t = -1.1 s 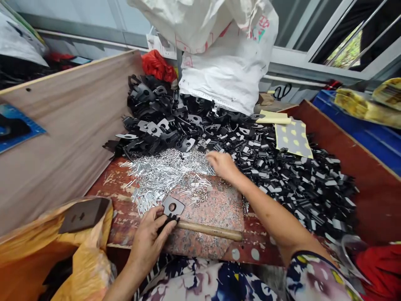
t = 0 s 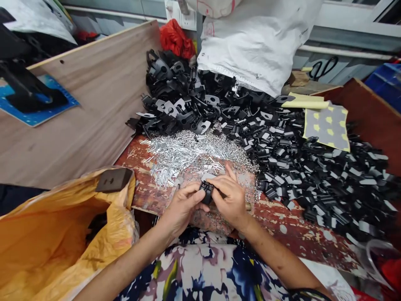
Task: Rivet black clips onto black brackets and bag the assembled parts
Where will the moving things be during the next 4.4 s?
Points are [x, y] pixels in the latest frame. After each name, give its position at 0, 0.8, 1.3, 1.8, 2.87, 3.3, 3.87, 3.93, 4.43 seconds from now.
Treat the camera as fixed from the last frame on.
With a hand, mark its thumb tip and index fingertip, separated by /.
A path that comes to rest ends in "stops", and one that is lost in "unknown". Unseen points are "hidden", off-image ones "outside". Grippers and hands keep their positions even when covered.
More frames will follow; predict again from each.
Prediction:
wooden-handled hammer: [213, 203] [213, 203] [213, 203] [213, 203] [213, 203] [202, 202] [193, 211] [194, 213] [200, 208]
black bracket with hole: [206, 189] [203, 188] [209, 194] [195, 182] [188, 183] [142, 215] [156, 214] stops
small black clip: [207, 194] [200, 197] [207, 206] [188, 190] [183, 196] hidden hidden hidden hidden
left hand: [208, 192]/[210, 196] [200, 199]/[199, 203] [211, 211]/[208, 221] [191, 190]/[183, 198] [183, 184]/[185, 191] [145, 215]/[152, 208] [154, 208]/[158, 220] stops
right hand: [213, 188]/[201, 183] [245, 173]/[243, 175] [214, 215]/[216, 205] [225, 165]/[217, 163] [191, 192]/[188, 198] [201, 202]/[204, 200] [203, 215]/[185, 204] [201, 215]/[185, 204] [198, 211]/[189, 200]

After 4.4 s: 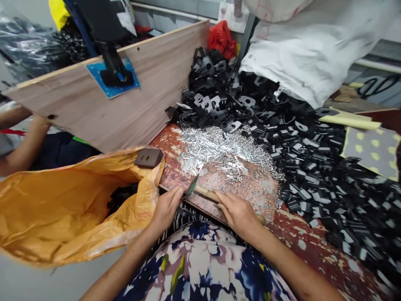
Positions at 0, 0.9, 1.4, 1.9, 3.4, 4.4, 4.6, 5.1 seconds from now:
wooden-handled hammer: [222, 201] [233, 202] stops
black bracket with hole: hidden [231, 128] [222, 157] [216, 129] [233, 180] [223, 175] [220, 174] [219, 175]
small black clip: hidden hidden [259, 133] [266, 133] [233, 190] [214, 182] [211, 181] [210, 182]
left hand: [183, 189]/[183, 198] [199, 176]/[200, 175] [222, 157]/[221, 163] [215, 128]/[212, 133] [236, 196]/[232, 198] [218, 178]/[212, 184] [214, 177]/[210, 183] [214, 176]/[208, 183]
right hand: [221, 203]/[214, 190] [235, 134]/[232, 136] [258, 133]/[252, 133] [269, 134]/[264, 131] [259, 188]/[257, 187] [252, 169]/[244, 166] [251, 169]/[246, 167] [257, 168]/[250, 167]

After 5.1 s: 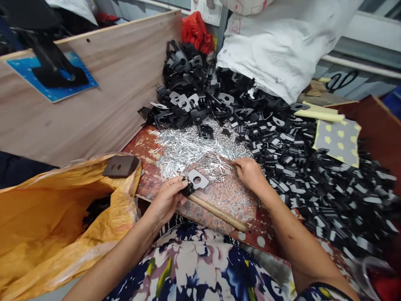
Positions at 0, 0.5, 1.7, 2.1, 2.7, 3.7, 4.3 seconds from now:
wooden-handled hammer: [212, 209] [212, 209] hidden [201, 202] [196, 210] [214, 202] [214, 202]
black bracket with hole: [196, 180] [195, 179] [184, 180] [142, 207] [161, 205] hidden hidden
black bracket with hole: [206, 130] [206, 130] [206, 130] [206, 130] [206, 130] [205, 130] [193, 178]
left hand: [190, 182]/[185, 189] [184, 179]/[185, 184] [179, 184]/[179, 192] [148, 206]/[156, 200] [158, 199]/[160, 212] [111, 198]/[115, 190] [191, 193]/[187, 196]
right hand: [239, 166]/[232, 166] [233, 164]/[229, 164] [186, 195]/[177, 196] [199, 207]/[204, 203] [206, 216]/[191, 202] [209, 131]/[209, 125] [217, 144]/[213, 143]

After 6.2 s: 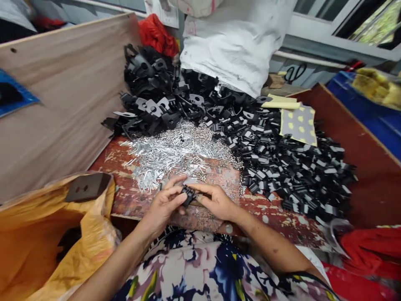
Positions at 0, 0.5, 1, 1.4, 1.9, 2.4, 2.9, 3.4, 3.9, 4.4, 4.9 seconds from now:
wooden-handled hammer: [198, 203] [198, 203] [198, 203] [198, 203] [198, 203] [198, 203] [198, 203] [189, 203] [177, 215] [186, 208] [195, 203]
black bracket with hole: [187, 193] [197, 191] [195, 186] [180, 184] [166, 183] [160, 187] [135, 209] [129, 227] [129, 226] [128, 225] [56, 232]
small black clip: [188, 197] [191, 199] [188, 195] [176, 194] [171, 194] [169, 200] [146, 214] hidden hidden hidden hidden
left hand: [189, 194]/[190, 198] [193, 199]/[194, 201] [194, 191]/[186, 203] [177, 188]/[173, 197] [173, 181]/[174, 187] [171, 184]/[171, 191] [141, 216]/[143, 212] [135, 219]/[145, 218] [139, 215]/[151, 218] [134, 216]/[145, 215] [53, 237]/[67, 235]
right hand: [199, 194]/[187, 186] [229, 165]/[228, 168] [204, 176]/[200, 179] [210, 163]/[204, 165] [178, 187]/[179, 191] [176, 195]/[173, 201] [158, 209]/[156, 215] [196, 205]/[199, 203] [191, 218]/[178, 206] [191, 211]/[182, 201] [179, 153]/[177, 156]

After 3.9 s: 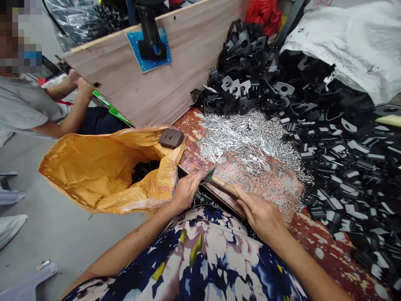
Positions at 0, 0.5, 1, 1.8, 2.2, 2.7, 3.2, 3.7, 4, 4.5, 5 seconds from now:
wooden-handled hammer: [236, 193] [240, 192] [254, 192] stops
black bracket with hole: [201, 181] [201, 180] [159, 160] hidden hidden hidden hidden hidden hidden hidden hidden
black bracket with hole: hidden hidden hidden [251, 144] [254, 163] [261, 111] [270, 179] [263, 180] [251, 180] [238, 173] [240, 173]
black bracket with hole: hidden hidden hidden [244, 142] [247, 123] stops
small black clip: hidden hidden hidden hidden [304, 141] [318, 158] [271, 184] [257, 188] [246, 188] [232, 179] [234, 179]
left hand: [201, 176]/[206, 184] [200, 175]/[204, 179] [157, 161]/[160, 164] [241, 149]/[242, 151] [246, 154]/[245, 160] [262, 113]/[257, 118] [276, 183]/[274, 187] [264, 189]/[260, 193] [249, 189]/[246, 191] [236, 180]/[229, 182] [238, 180]/[228, 182]
right hand: [247, 203]/[240, 186] [244, 198]/[238, 185] [250, 140]/[246, 142] [253, 148]/[254, 143] [307, 149]/[295, 140] [318, 159]/[310, 154] [276, 179]/[269, 171] [261, 191]/[255, 180] [261, 189]/[251, 180] [287, 171]/[288, 167] [300, 174]/[293, 172]

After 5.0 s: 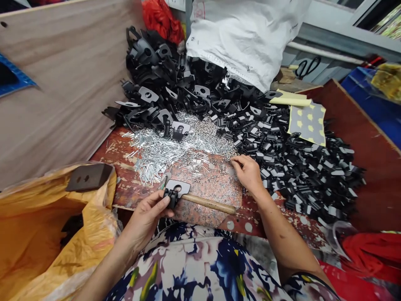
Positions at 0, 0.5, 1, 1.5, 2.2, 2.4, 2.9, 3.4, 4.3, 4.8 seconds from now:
wooden-handled hammer: [197, 200] [197, 200] [197, 200] [197, 200] [197, 200] [197, 200] hidden hidden [182, 209] [189, 204]
black bracket with hole: [177, 188] [178, 189] [177, 189] [188, 187] [172, 182] [169, 181] [166, 181] [160, 187] [141, 214] [139, 211]
small black clip: [171, 198] [173, 198] [172, 198] [188, 202] [163, 193] [158, 193] [161, 195] hidden hidden hidden
left hand: [172, 199]/[169, 202] [173, 199]/[169, 202] [173, 199]/[169, 203] [193, 205]/[185, 213] [164, 188]/[160, 196] [151, 181]/[160, 187] [159, 184]/[164, 189] [159, 193]/[156, 198] [136, 206]/[142, 218] [136, 206]/[142, 210]
right hand: [234, 161]/[229, 162] [211, 159]/[210, 161] [212, 158]/[212, 159] [193, 202]/[197, 204] [209, 166]/[204, 166] [196, 174]/[190, 175] [170, 190]/[164, 193] [153, 205]/[158, 210] [192, 215]/[175, 204] [189, 209]/[181, 198]

